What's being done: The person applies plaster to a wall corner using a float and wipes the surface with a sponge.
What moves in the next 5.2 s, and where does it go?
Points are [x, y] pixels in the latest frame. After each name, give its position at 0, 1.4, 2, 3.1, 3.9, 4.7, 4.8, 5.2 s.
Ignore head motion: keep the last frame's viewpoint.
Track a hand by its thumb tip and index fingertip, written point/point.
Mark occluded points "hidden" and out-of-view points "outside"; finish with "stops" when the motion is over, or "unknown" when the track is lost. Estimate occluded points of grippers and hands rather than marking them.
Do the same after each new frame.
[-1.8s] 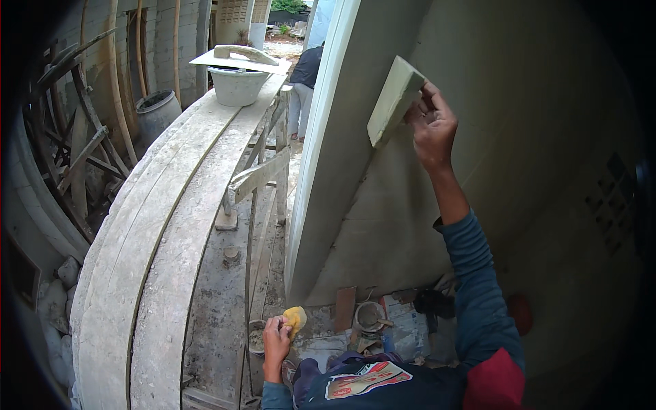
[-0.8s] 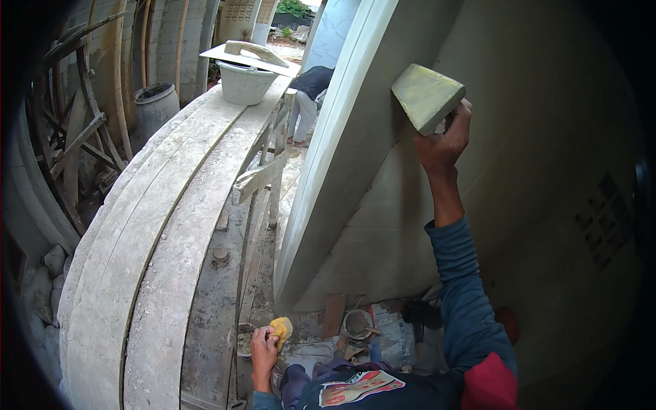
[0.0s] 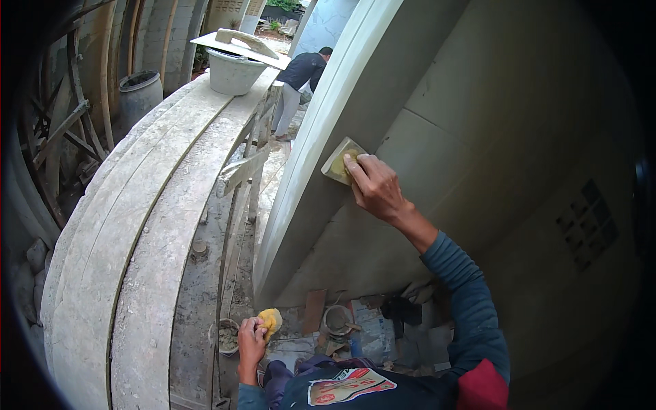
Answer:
small rectangular plastering float: [345, 163] [305, 246] [447, 76] [393, 135] [325, 240] [311, 248] [320, 247] [319, 211]
yellow sponge: [270, 322] [270, 329] [274, 322] [278, 329] [285, 343] [293, 359] [292, 362] [288, 368]
left hand: [261, 327]/[260, 322] [264, 334]/[262, 327] [267, 326]/[264, 320] [271, 333]/[267, 328] [279, 348]/[275, 343] [288, 365]/[284, 360] [287, 367]/[283, 362] [283, 373]/[279, 368]
right hand: [365, 163]/[358, 143] [310, 248]/[306, 238] [459, 74]/[458, 57] [400, 139]/[403, 122] [331, 239]/[330, 225] [317, 250]/[317, 239] [322, 251]/[325, 239] [316, 221]/[329, 215]

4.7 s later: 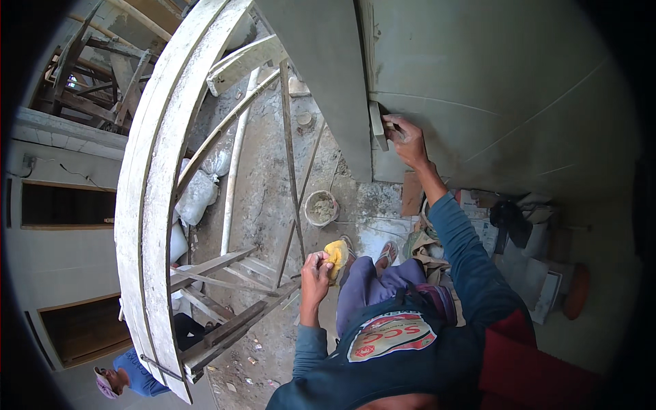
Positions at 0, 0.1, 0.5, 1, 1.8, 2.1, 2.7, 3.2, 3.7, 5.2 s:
small rectangular plastering float: [378, 125] [387, 124] [359, 79] [366, 77] [353, 18] [328, 49] [364, 77] [384, 116] [388, 110] [365, 85]
yellow sponge: [336, 256] [334, 259] [329, 264] [307, 264] [305, 259] [306, 257] [291, 253] [298, 248] stops
left hand: [328, 262]/[326, 255] [327, 264]/[324, 257] [320, 269]/[319, 262] [299, 268]/[298, 262] [297, 261]/[297, 255] [298, 260]/[297, 254] [284, 256]/[284, 251] [292, 251]/[292, 244] stops
right hand: [387, 128]/[386, 114] [390, 131]/[393, 115] [359, 93]/[372, 84] [358, 89]/[372, 82] [365, 39]/[374, 22] [348, 64]/[339, 47] [363, 95]/[372, 84] [394, 118]/[388, 103] [405, 107]/[396, 94] [356, 95]/[373, 88]

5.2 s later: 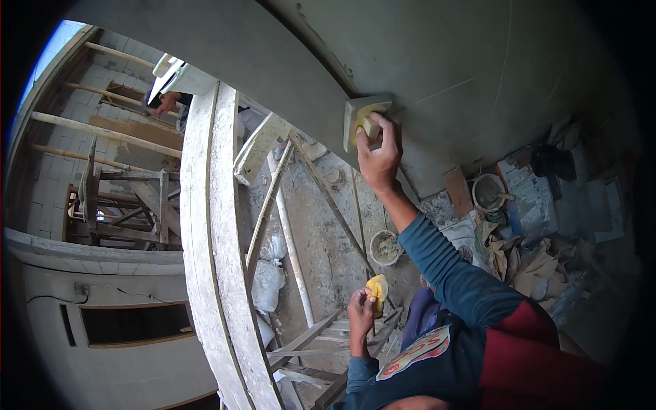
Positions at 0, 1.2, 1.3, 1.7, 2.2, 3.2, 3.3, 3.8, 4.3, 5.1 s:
small rectangular plastering float: [364, 118] hidden outside [343, 139] [385, 165] [424, 191] [415, 173] [403, 144] [419, 178] [421, 187]
yellow sponge: [377, 290] [397, 253] [397, 252] [390, 265] [392, 277] [399, 304] [402, 303] [429, 299] [451, 305] [447, 297]
left hand: [371, 294]/[369, 289] [392, 259]/[387, 254] [391, 259]/[387, 253] [386, 271]/[382, 266] [387, 282]/[384, 277] [393, 307]/[391, 304] [397, 306]/[395, 303] [425, 304]/[422, 301] [448, 308]/[444, 306] [445, 299]/[443, 298]

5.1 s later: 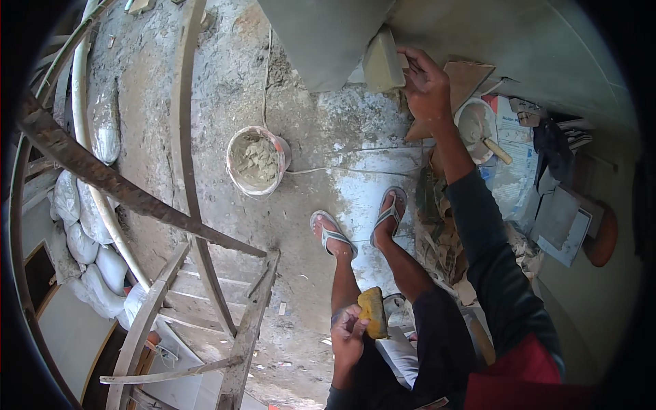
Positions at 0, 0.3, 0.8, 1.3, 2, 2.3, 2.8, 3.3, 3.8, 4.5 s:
small rectangular plastering float: [383, 63] [375, 65] [362, 76] [366, 106] hidden hidden hidden hidden hidden hidden
yellow sponge: [373, 313] [384, 308] [379, 305] [382, 303] [367, 343] [304, 363] [254, 362] [235, 345] [234, 302] [230, 317]
left hand: [368, 315]/[363, 312] [377, 312]/[374, 306] [373, 309]/[368, 305] [375, 306]/[372, 299] [351, 336]/[347, 328] [290, 362]/[280, 351] [238, 360]/[228, 346] [219, 341]/[208, 330] [215, 302]/[206, 288] [213, 310]/[199, 300]
right hand: [393, 71]/[392, 45] [382, 69]/[380, 46] [368, 80]/[364, 62] [374, 113]/[371, 95] unknown

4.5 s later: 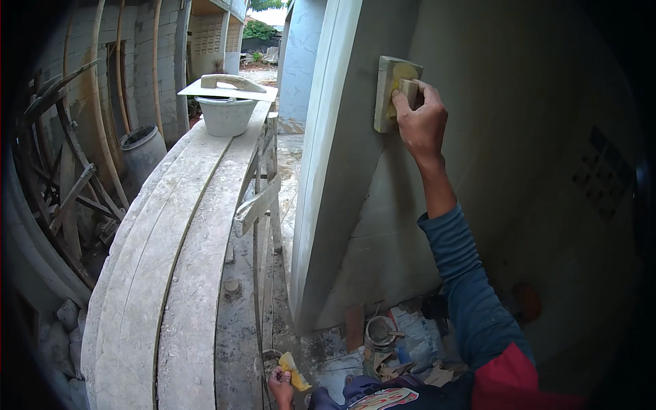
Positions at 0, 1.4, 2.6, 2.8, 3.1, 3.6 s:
small rectangular plastering float: [397, 93] [367, 98] [356, 272] [374, 337] [397, 373] [398, 373]
yellow sponge: [293, 371] [303, 371] [304, 341] [301, 352] [346, 380] [375, 342]
left hand: [287, 369]/[284, 366] [298, 368]/[296, 364] [294, 343]/[286, 327] [296, 348]/[291, 342] [340, 371]/[341, 371] [374, 338]/[373, 337]
right hand: [392, 94]/[405, 84] [372, 110]/[381, 95] [361, 273]/[362, 260] [379, 333]/[379, 328] [400, 369]/[400, 368] [404, 369]/[405, 369]

